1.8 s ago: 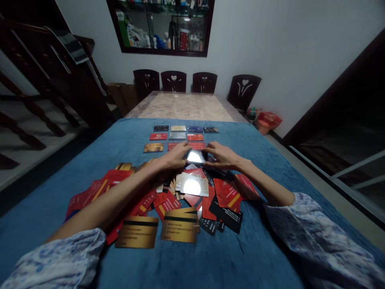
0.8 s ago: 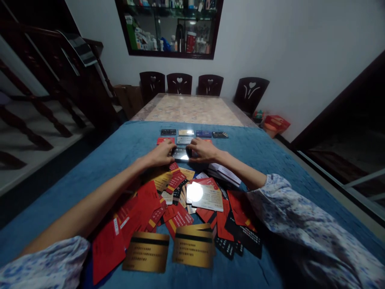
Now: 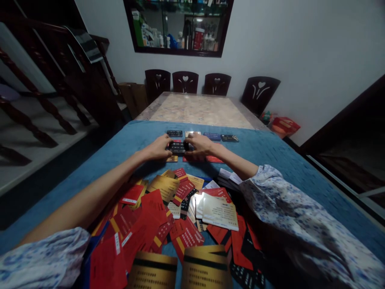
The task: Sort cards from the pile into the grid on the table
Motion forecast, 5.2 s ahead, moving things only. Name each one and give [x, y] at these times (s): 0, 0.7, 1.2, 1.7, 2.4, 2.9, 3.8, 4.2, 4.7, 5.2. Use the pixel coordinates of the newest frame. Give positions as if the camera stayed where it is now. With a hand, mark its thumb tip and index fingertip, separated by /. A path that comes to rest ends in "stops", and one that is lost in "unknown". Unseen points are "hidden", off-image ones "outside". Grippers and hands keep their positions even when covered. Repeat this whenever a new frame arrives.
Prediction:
black card with white text: [178, 147] [177, 136] stops
left hand: [170, 153]/[175, 146] [168, 142]/[172, 138] [168, 138]/[171, 135] [167, 138]/[170, 137] [167, 139]/[170, 138] [167, 139]/[172, 135] [171, 142]/[176, 138] [186, 149]/[188, 151] [205, 162]/[207, 165] [222, 177]/[227, 179]
right hand: [186, 154]/[185, 145] [182, 143]/[182, 136] [182, 138]/[180, 132] [182, 137]/[181, 134] [182, 139]/[181, 136] [182, 139]/[180, 133] [193, 140]/[191, 141] [207, 150]/[204, 152] [227, 164]/[224, 166] [245, 176]/[240, 176]

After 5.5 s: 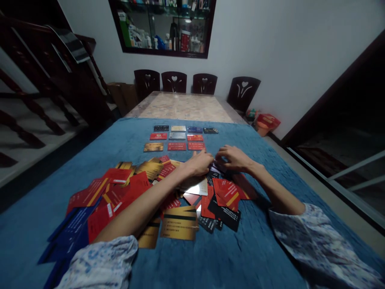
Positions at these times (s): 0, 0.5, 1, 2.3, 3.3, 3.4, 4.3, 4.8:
lavender card: [215, 165] [215, 165] [215, 163] [213, 157] [211, 154] [211, 154] [207, 150] [197, 143]
left hand: [204, 166]/[212, 168] [204, 166]/[213, 166] [207, 165]/[211, 164] [202, 155]/[206, 156] [199, 156]/[206, 150] [199, 156]/[206, 150] [195, 155]/[199, 149] [186, 149]/[188, 145]
right hand: [218, 162]/[216, 163] [216, 166]/[215, 162] [217, 171]/[212, 162] [222, 157]/[215, 156] [217, 160]/[212, 149] [217, 160]/[211, 149] [211, 157]/[209, 147] [202, 151]/[201, 142]

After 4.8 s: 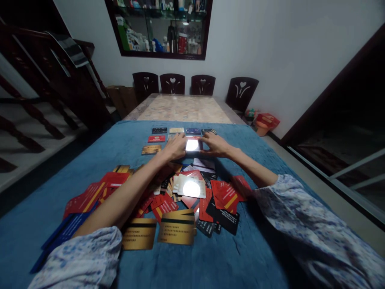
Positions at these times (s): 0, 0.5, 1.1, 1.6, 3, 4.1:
lavender card: [194, 145] [182, 138] [176, 136] stops
left hand: [184, 151]/[187, 146] [175, 143]/[177, 139] [169, 141]/[171, 138] [168, 142]/[171, 140] [168, 141]/[172, 137] [184, 154]/[190, 155]
right hand: [201, 152]/[199, 144] [189, 144]/[188, 137] [183, 141]/[183, 138] [182, 142]/[182, 138] [187, 141]/[184, 136] [208, 154]/[207, 156]

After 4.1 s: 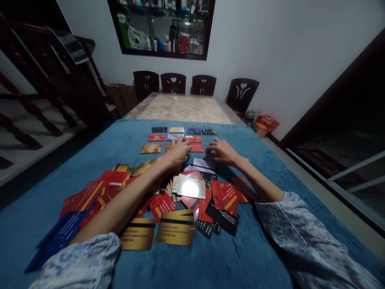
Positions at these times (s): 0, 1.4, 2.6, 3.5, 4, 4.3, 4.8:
lavender card: [204, 165] [205, 164] [204, 157] stops
left hand: [184, 154]/[190, 155] [199, 166]/[200, 168] [193, 157]/[197, 159] [190, 157]/[197, 154] [192, 157]/[197, 153] [190, 157]/[197, 152] [189, 155]/[197, 151]
right hand: [209, 154]/[207, 156] [210, 170]/[207, 165] [213, 157]/[208, 157] [212, 159]/[204, 151] [211, 161]/[203, 150] stops

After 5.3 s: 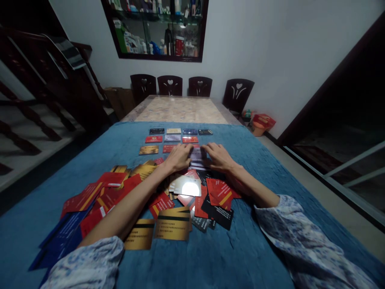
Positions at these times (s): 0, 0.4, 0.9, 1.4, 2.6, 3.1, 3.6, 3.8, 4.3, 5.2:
lavender card: [197, 153] [195, 153] [188, 149] [181, 141] [171, 135] [170, 135] [170, 136] [170, 136] [171, 136] [172, 138]
left hand: [190, 159]/[192, 150] [187, 158]/[192, 152] [182, 155]/[184, 151] [175, 149]/[176, 144] [164, 143]/[169, 139] [163, 144]/[169, 140] [164, 144]/[169, 141] [163, 144]/[168, 141] [164, 143]/[168, 139] [171, 149]/[177, 142]
right hand: [204, 160]/[200, 148] [201, 161]/[199, 149] [197, 156]/[194, 146] [188, 149]/[186, 140] [179, 142]/[179, 138] [179, 143]/[179, 139] [181, 142]/[179, 138] [181, 142]/[179, 139] [181, 142]/[180, 136] [193, 147]/[190, 145]

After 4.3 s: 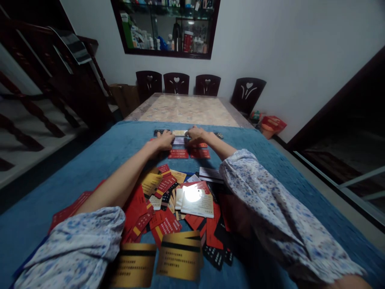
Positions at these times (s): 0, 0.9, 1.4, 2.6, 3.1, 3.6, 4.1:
lavender card: [210, 174] [210, 174] [210, 174] [213, 174] [214, 174] [211, 166] [211, 166]
left hand: [169, 146]/[174, 142] [177, 153]/[184, 146] [193, 166]/[199, 164] [200, 174]/[202, 179] [204, 174]/[204, 175] [197, 167]/[203, 170] [196, 164]/[204, 158]
right hand: [187, 145]/[186, 139] [202, 153]/[198, 150] [218, 166]/[213, 164] [220, 180]/[215, 176] [224, 172]/[219, 174] [222, 165]/[215, 164] [221, 166]/[213, 158]

